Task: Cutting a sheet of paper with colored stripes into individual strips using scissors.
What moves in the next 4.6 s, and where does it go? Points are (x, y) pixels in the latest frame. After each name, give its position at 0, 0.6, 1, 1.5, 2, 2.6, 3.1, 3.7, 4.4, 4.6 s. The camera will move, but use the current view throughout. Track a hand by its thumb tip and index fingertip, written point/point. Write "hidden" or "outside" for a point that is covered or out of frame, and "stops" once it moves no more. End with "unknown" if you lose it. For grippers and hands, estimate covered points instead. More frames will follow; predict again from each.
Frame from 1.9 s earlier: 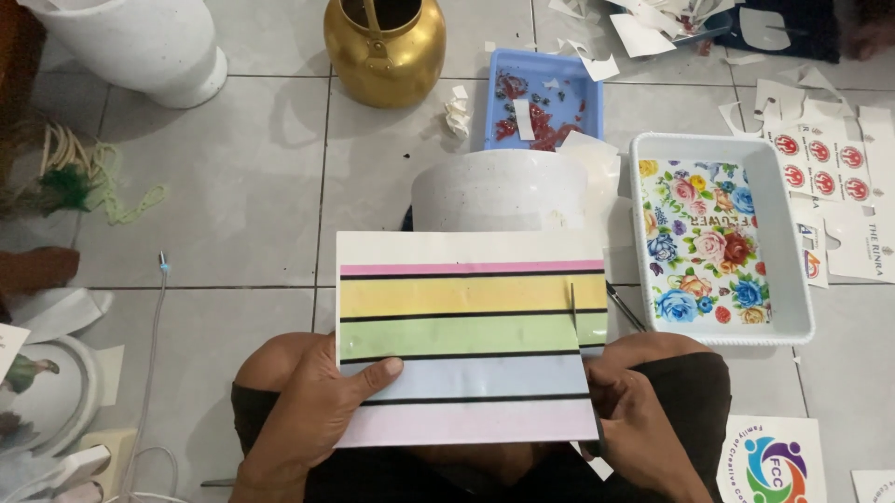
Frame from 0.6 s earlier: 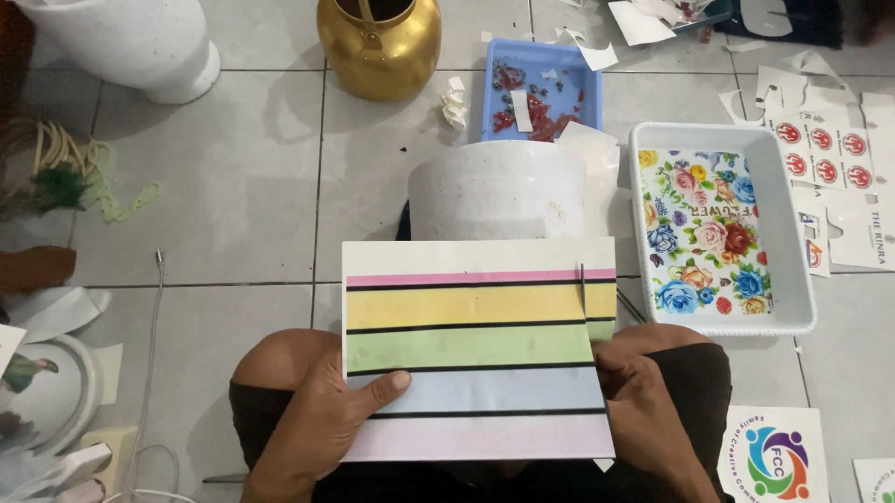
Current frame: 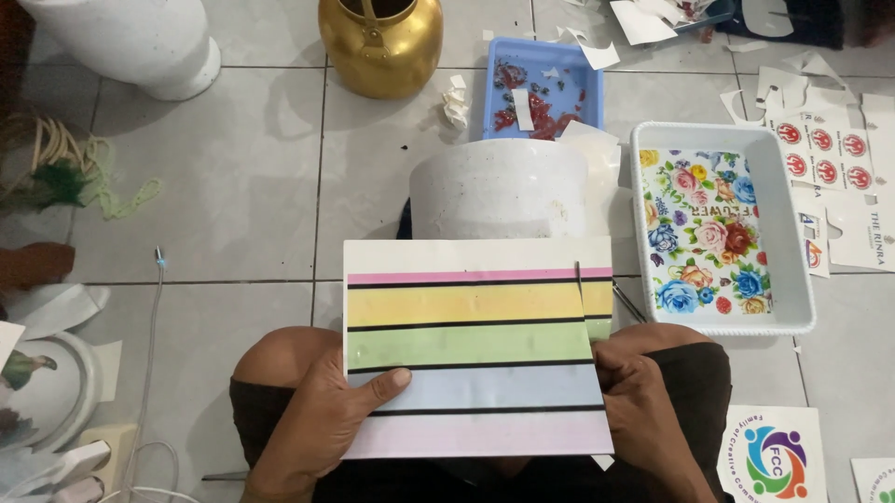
pastel striped paper sheet: (475, 348) (464, 349) (452, 348) (441, 351) (435, 348) (401, 249) (426, 253) stops
black-handled scissors: (592, 352) (586, 353) (579, 346) (567, 335) (555, 320) (572, 400) (555, 379) stops
left hand: (404, 378)/(407, 348) (395, 382)/(399, 350) (384, 383)/(386, 352) (370, 383)/(370, 351) (367, 380)/(366, 352) (350, 308)/(351, 287) (371, 303)/(372, 283) stops
right hand: (558, 394)/(552, 358) (555, 384)/(539, 354) (544, 384)/(529, 344) (534, 368)/(523, 338) (521, 354)/(520, 334) (564, 447)/(552, 440) (537, 426)/(539, 415) (536, 434)/(531, 421) (528, 426)/(542, 426) (526, 423)/(544, 427)

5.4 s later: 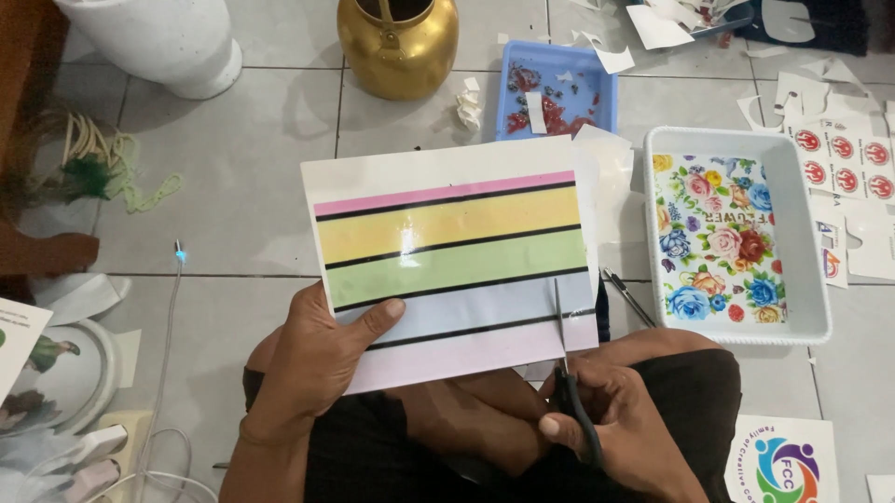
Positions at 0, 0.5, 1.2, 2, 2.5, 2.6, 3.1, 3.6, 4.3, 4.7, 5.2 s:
pastel striped paper sheet: (453, 264) (453, 265) (459, 276) (438, 268) (459, 287) (453, 285) (456, 292) (470, 309) (471, 308) (476, 316) (478, 322)
black-handled scissors: (566, 374) (563, 372) (569, 373) (602, 426) (581, 386) (573, 383) (583, 387) (583, 357) (580, 352) (582, 351) (584, 344)
left hand: (397, 311)/(395, 290) (397, 309)/(398, 289) (403, 318)/(403, 294) (385, 312)/(382, 295) (397, 327)/(400, 302) (396, 324)/(398, 301) (400, 329)/(406, 302) (412, 345)/(418, 314) (413, 346)/(419, 316) (418, 354)/(421, 321) (424, 359)/(427, 327)
right hand: (540, 421)/(548, 414) (534, 411)/(554, 420) (539, 407)/(549, 407) (609, 487)/(570, 432) (575, 442)/(557, 410) (574, 423)/(552, 389) (586, 424)/(570, 398) (558, 417)/(548, 367) (539, 411)/(535, 360) (545, 397)/(538, 367) (541, 396)/(540, 365)

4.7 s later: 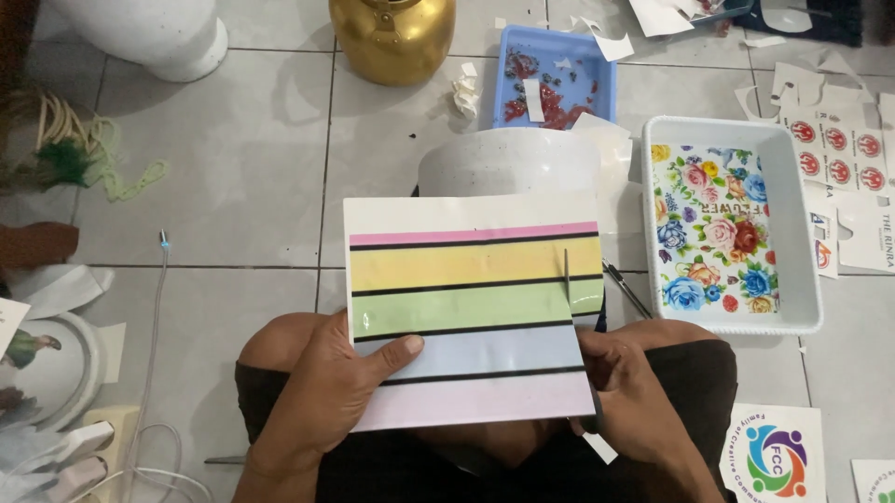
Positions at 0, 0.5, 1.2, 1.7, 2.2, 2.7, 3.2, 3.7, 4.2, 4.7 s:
pastel striped paper sheet: (473, 309) (475, 315) (481, 328) (477, 327) (479, 337) (480, 343) (448, 329) (424, 242) (445, 239) (444, 240)
black-handled scissors: (579, 344) (581, 337) (586, 337) (581, 334) (583, 323) (585, 318) (553, 303) (561, 405) (556, 381) (557, 378)
left hand: (413, 348)/(416, 313) (419, 353)/(423, 320) (421, 364)/(422, 332) (420, 362)/(422, 333) (421, 372)/(424, 341) (422, 379)/(428, 346) (401, 359)/(407, 330) (383, 288)/(391, 273) (401, 283)/(407, 263) (401, 285)/(408, 264)
right hand: (541, 390)/(534, 360) (538, 389)/(536, 358) (551, 378)/(539, 346) (544, 372)/(535, 347) (542, 376)/(539, 331) (545, 347)/(536, 318) (532, 332)/(530, 325) (548, 467)/(548, 462) (537, 442)/(533, 428) (532, 435)/(543, 429)

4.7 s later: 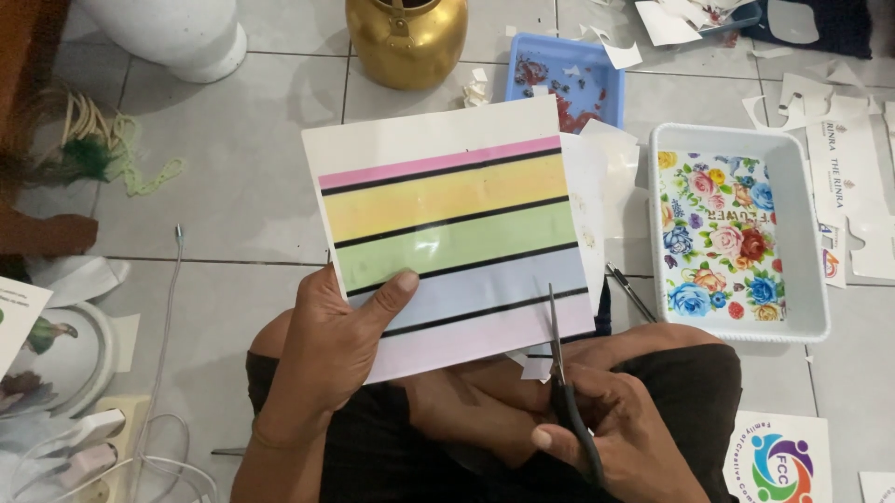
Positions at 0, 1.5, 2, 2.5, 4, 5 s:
pastel striped paper sheet: (453, 239) (468, 260) (477, 274) (476, 274) (472, 286) (485, 297)
black-handled scissors: (561, 379) (568, 365) (572, 356) (567, 353) (583, 364) (579, 335)
left hand: (410, 282)/(417, 262) (425, 300)/(432, 278) (433, 312)/(443, 289) (432, 309)/(441, 289) (428, 312)/(434, 292) (446, 329)/(452, 309)
right hand: (536, 433)/(546, 429) (536, 415)/(543, 404) (534, 400)/(543, 325) (534, 404)/(534, 339) (570, 437)/(553, 393) (540, 389)/(538, 349)

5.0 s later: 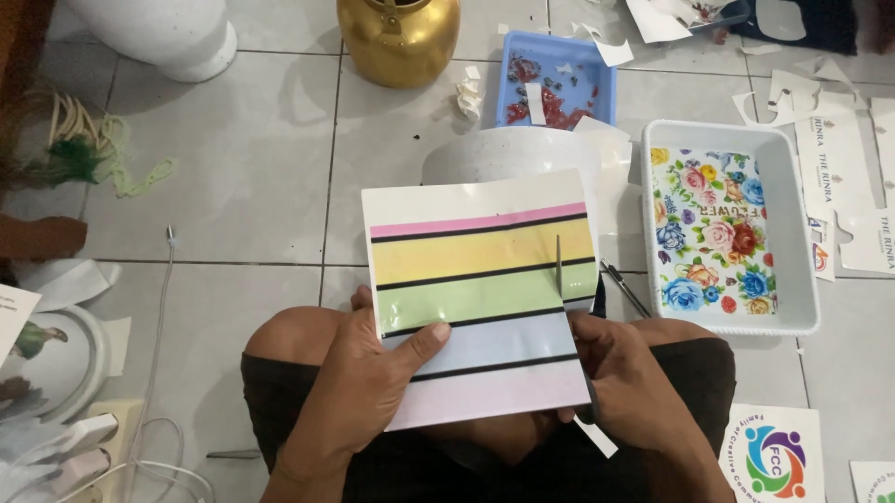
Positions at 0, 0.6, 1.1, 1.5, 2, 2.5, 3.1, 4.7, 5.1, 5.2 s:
pastel striped paper sheet: (480, 299) (479, 298) (490, 313) (486, 311) (494, 326) (489, 328) (475, 326) hidden hidden (502, 369)
black-handled scissors: (573, 335) (570, 333) (576, 329) (570, 326) (581, 321) (572, 320) (563, 303) hidden hidden hidden
left hand: (441, 331)/(447, 311) (442, 333)/(449, 315) (447, 343)/(452, 328) (445, 341)/(448, 328) (453, 354)/(450, 331) (450, 355)/(455, 341) (443, 341)/(448, 340) outside outside outside
right hand: (536, 390)/(533, 350) (531, 385)/(527, 343) (543, 375)/(535, 337) (530, 369)/(536, 354) (538, 360)/(535, 331) (533, 363)/(528, 321) (537, 332)/(540, 331) unknown

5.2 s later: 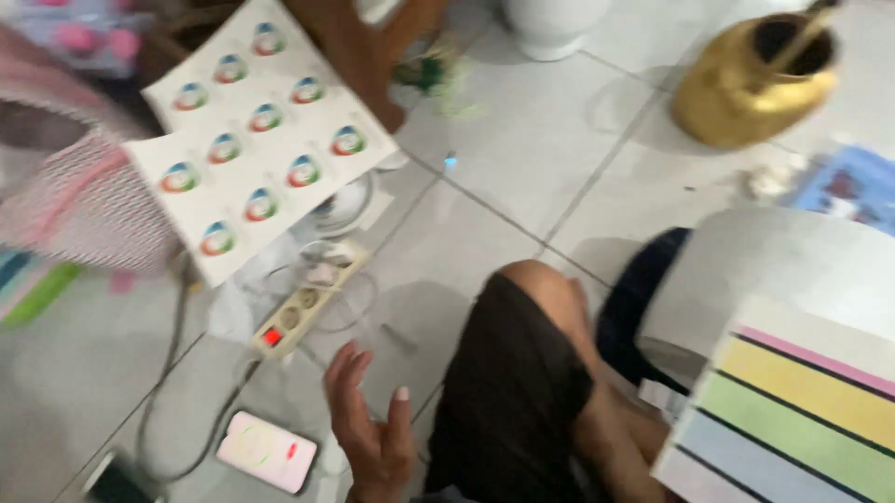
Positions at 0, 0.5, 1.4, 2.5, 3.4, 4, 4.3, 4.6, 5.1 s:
pastel striped paper sheet: (790, 419) (744, 332) (826, 304) (810, 319) (816, 337) (782, 320) (792, 349) (782, 348) (780, 363)
black-handled scissors: hidden outside (802, 494) (790, 493) (793, 492) outside outside outside outside
left hand: (407, 403)/(373, 361) (715, 339)/(708, 333) (792, 313)/(792, 306) (777, 326)/(770, 323) (784, 343)/(773, 341) (756, 333)/(734, 323) (763, 351)/(753, 343) (753, 349)/(743, 342) (748, 359)/(742, 352)
right hand: (811, 462)/(770, 329) outside/(788, 498) outside outside (727, 498)/(733, 498) outside outside outside outside/(787, 483)

